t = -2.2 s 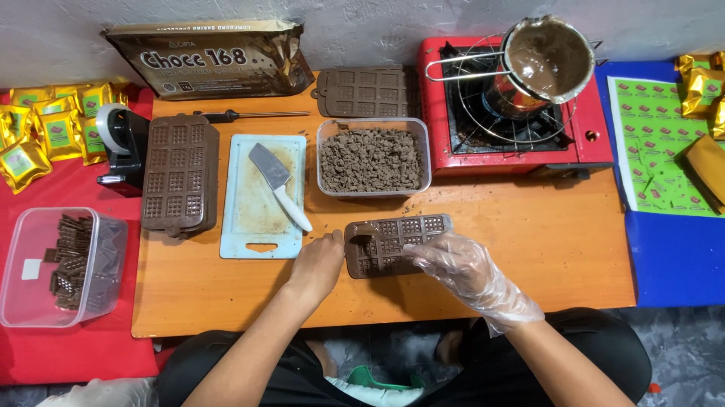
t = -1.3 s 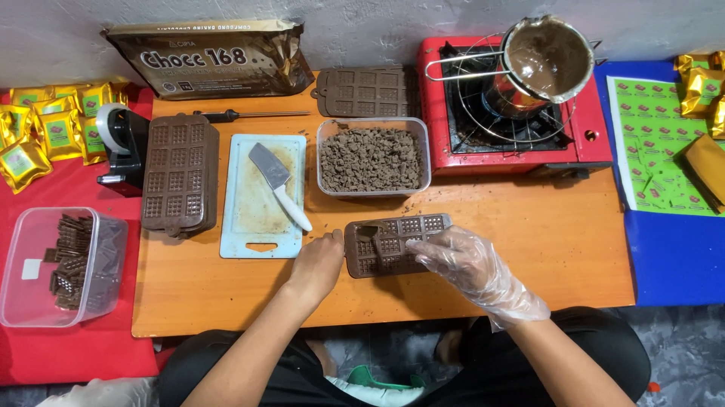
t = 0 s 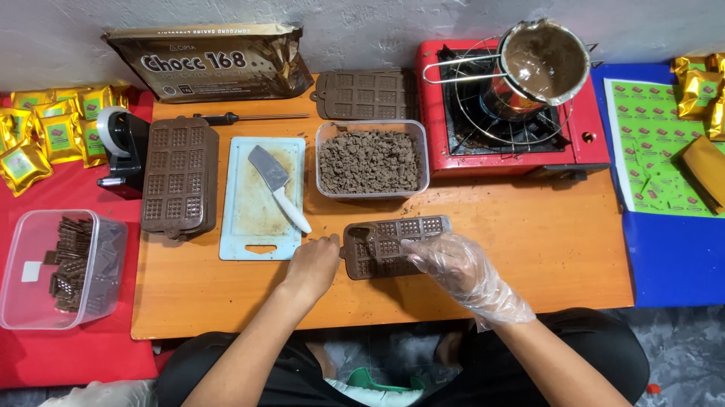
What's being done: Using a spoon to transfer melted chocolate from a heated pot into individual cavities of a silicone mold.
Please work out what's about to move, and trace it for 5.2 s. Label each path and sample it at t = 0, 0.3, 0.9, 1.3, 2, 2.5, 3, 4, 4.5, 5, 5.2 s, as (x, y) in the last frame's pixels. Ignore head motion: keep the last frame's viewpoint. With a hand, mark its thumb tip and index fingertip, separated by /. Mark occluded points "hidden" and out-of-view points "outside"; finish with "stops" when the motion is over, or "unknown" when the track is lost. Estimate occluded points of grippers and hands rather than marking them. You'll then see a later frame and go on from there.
metal spoon: (392, 243) (392, 243) (394, 243) (395, 249) (398, 254) (397, 255) (393, 260) (381, 264) (385, 269) stops
left hand: (331, 260)/(328, 253) (332, 261)/(328, 252) (338, 261)/(333, 242) (337, 259)/(336, 235) stops
right hand: (417, 258)/(407, 243) (419, 255)/(408, 242) (425, 261)/(411, 245) (428, 269)/(411, 249) (432, 273)/(412, 251) (431, 276)/(410, 254) (416, 276)/(405, 258) (401, 282)/(386, 264) (402, 284)/(389, 270) (410, 283)/(394, 264) (411, 288)/(396, 270)

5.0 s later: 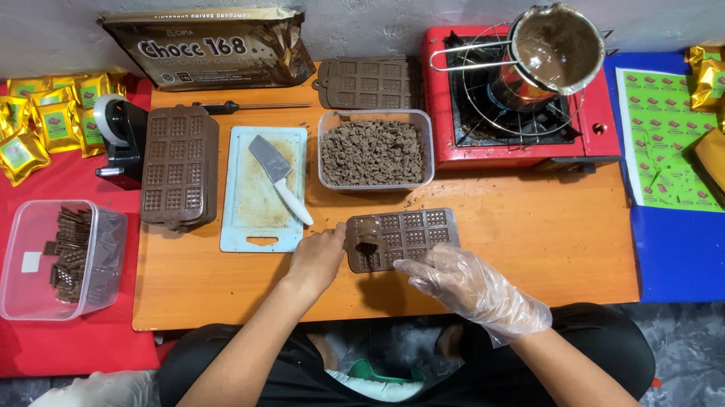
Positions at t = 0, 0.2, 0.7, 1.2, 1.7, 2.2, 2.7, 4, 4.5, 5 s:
metal spoon: (391, 261) (393, 263) (394, 260) (394, 259) (406, 239) stops
right hand: (414, 277)/(398, 258) (415, 283)/(400, 264) (423, 278)/(405, 261) (417, 275)/(406, 262) (442, 225)/(432, 235) (443, 242)/(440, 234) (534, 205)/(537, 202) (579, 173)/(593, 170) (583, 168)/(592, 174) (582, 168)/(592, 173)

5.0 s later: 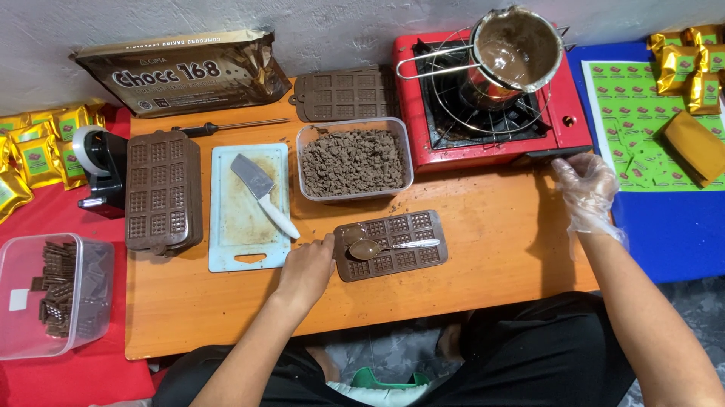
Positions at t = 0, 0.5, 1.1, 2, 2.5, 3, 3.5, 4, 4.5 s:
right hand: (556, 160)/(567, 163) (555, 160)/(568, 162) (552, 162)/(570, 162) (552, 162)/(568, 162) (552, 162)/(569, 163) (554, 162)/(567, 162) (553, 163)/(569, 165) (430, 250)/(425, 235) (433, 249)/(433, 244)

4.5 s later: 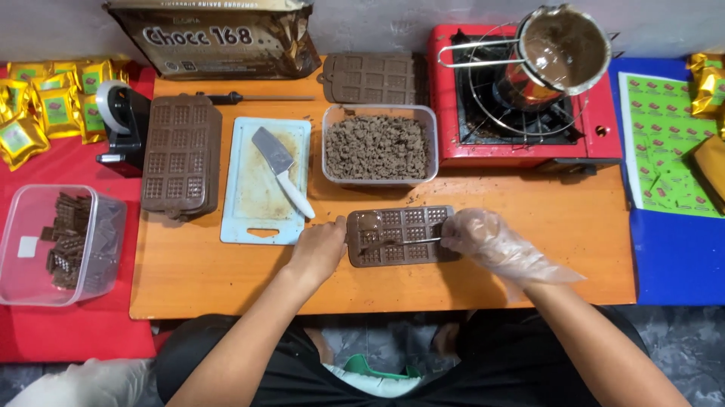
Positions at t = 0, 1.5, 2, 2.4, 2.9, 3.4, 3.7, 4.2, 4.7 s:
metal spoon: (408, 243) (397, 243) (396, 248) (397, 248) (398, 249) (400, 246) (399, 249) (401, 243) (411, 225)
right hand: (448, 244)/(448, 240) (418, 252)/(406, 244) (417, 255)/(407, 247) (418, 258)/(410, 248) (420, 260)/(410, 245) (426, 258)/(416, 250) (422, 259)/(410, 250) (428, 254)/(416, 243) (436, 238)/(425, 227)

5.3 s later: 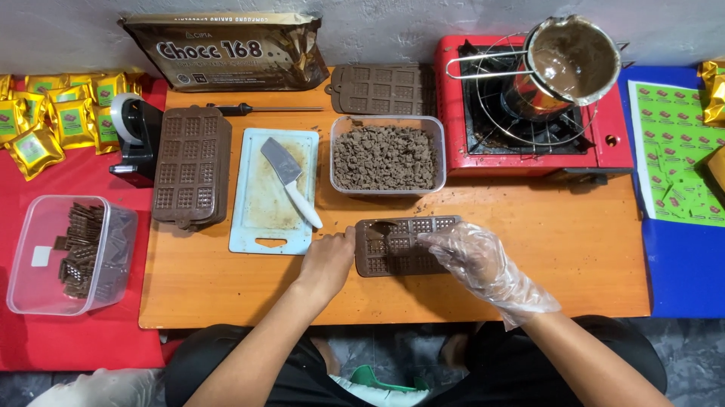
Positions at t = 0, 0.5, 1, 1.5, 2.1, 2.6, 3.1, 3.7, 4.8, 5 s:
metal spoon: (412, 235) (410, 239) (417, 247) (419, 241) (428, 234) (428, 252) (420, 259) (439, 253) (629, 49) (635, 74)
right hand: (434, 246)/(420, 233) (434, 250)/(421, 241) (444, 261)/(429, 248) (443, 255)/(434, 245) (469, 217)/(448, 229) (452, 260)/(434, 247) (450, 275)/(437, 258) (462, 251)/(451, 248) (668, 39)/(645, 41) (671, 79)/(647, 76)

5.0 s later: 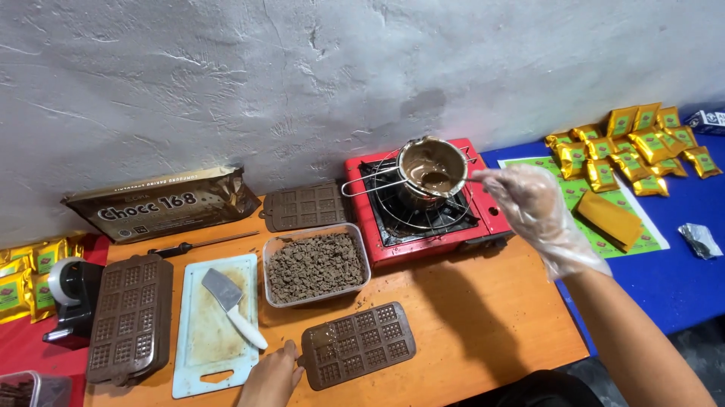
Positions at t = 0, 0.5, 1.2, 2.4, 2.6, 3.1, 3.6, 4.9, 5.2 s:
metal spoon: (462, 179) (461, 162) (463, 163) (465, 168) (458, 177) (467, 175) stops
right hand: (483, 179)/(471, 178) (490, 163)/(481, 160) (489, 158)/(480, 159) (496, 157)/(484, 160) (482, 160)/(470, 166) (504, 164)/(490, 168) (502, 167)/(488, 172) (504, 170)/(495, 169) (507, 169)/(494, 170)

